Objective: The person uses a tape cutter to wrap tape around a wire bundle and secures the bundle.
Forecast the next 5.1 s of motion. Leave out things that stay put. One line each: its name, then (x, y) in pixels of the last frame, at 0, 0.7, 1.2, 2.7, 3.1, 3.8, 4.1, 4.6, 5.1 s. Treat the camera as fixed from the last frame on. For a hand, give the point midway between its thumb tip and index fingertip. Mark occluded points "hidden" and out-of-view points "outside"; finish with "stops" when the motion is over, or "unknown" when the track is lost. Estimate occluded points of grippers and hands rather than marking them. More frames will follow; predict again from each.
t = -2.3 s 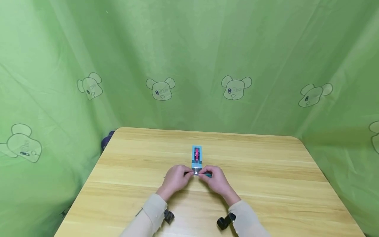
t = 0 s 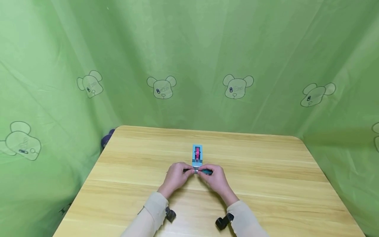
left hand: (204, 169) (203, 167) (204, 161) stops

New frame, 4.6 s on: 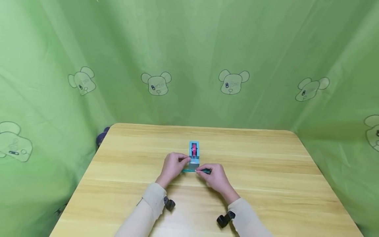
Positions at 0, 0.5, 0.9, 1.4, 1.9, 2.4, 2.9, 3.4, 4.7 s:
green wire bundle: (194, 171) (195, 167) (197, 164) (197, 162) (197, 162) (197, 162) (197, 164) stops
left hand: (200, 158) (200, 159) (202, 158) (203, 157) (205, 159) (204, 161) (204, 162) stops
right hand: (205, 170) (206, 167) (208, 164) (209, 161) (209, 161) (210, 161) (211, 163) (211, 163) (208, 166)

